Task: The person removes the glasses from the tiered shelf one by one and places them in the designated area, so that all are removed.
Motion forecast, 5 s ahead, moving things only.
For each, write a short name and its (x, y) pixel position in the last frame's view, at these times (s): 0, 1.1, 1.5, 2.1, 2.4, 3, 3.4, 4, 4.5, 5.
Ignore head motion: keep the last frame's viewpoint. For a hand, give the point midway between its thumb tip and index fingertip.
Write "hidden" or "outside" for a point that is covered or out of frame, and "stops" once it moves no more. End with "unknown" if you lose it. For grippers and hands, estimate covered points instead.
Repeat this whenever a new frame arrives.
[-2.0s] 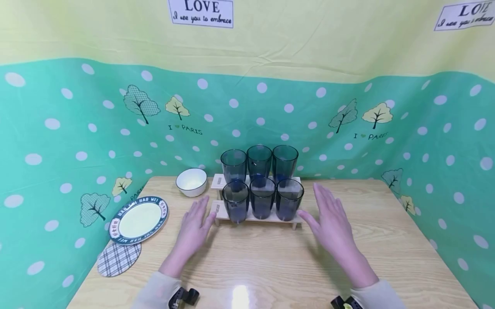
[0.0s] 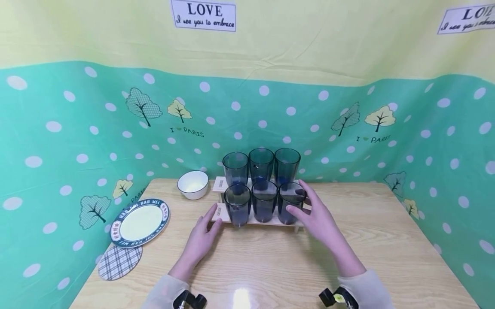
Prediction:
smoky gray glass: (291, 203) (292, 203) (294, 203) (311, 197) (319, 194) (324, 189) (321, 191) stops
right hand: (292, 193) (292, 193) (295, 195) (314, 188) (322, 185) (327, 182) (325, 183) stops

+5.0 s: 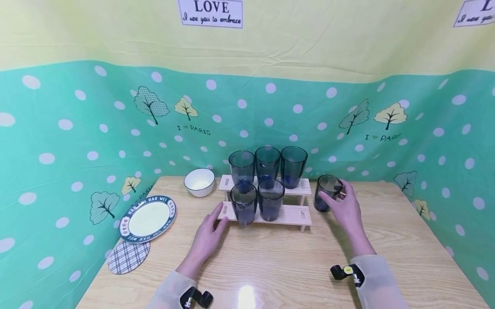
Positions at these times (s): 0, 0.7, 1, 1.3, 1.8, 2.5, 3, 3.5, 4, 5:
right hand: (331, 185) (333, 179) (330, 175) (321, 175) (298, 183) (275, 192) (269, 193) stops

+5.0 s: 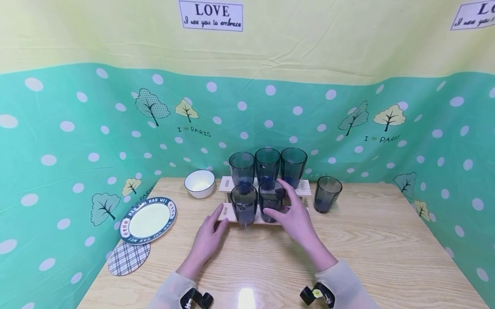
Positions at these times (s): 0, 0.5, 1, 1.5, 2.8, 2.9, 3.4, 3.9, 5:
smoky gray glass: (271, 202) (275, 200) (295, 200) (320, 201) (359, 202) (359, 201) (358, 199) (354, 198) (352, 198)
right hand: (269, 195) (274, 193) (294, 193) (323, 192) (363, 193) (364, 192) (362, 190) (359, 190) (355, 190)

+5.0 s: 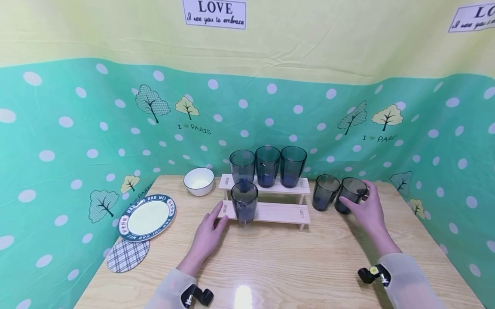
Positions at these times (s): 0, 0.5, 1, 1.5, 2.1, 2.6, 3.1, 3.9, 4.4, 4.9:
right hand: (353, 188) (353, 188) (360, 180) (339, 176) (300, 181) (273, 185) (255, 189) (244, 195) stops

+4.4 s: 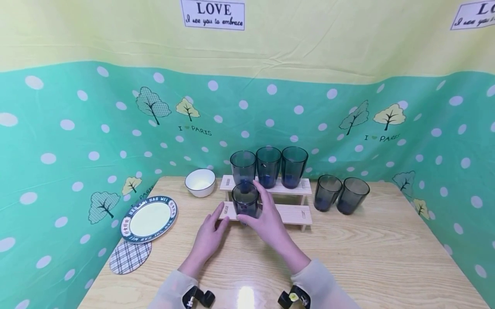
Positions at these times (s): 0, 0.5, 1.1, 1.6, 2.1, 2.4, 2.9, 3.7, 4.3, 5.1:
smoky gray glass: (245, 203) (245, 203) (245, 204) (247, 204) (259, 205) (273, 206) (298, 207) (339, 209) (367, 208) (385, 205)
right hand: (243, 198) (243, 198) (243, 198) (245, 200) (257, 201) (272, 202) (297, 202) (339, 202) (369, 201) (391, 197)

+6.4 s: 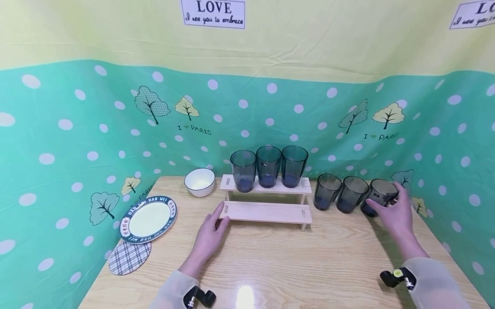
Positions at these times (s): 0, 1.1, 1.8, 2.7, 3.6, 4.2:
right hand: (384, 190) (386, 191) (387, 181) (352, 164) (309, 159) (295, 157)

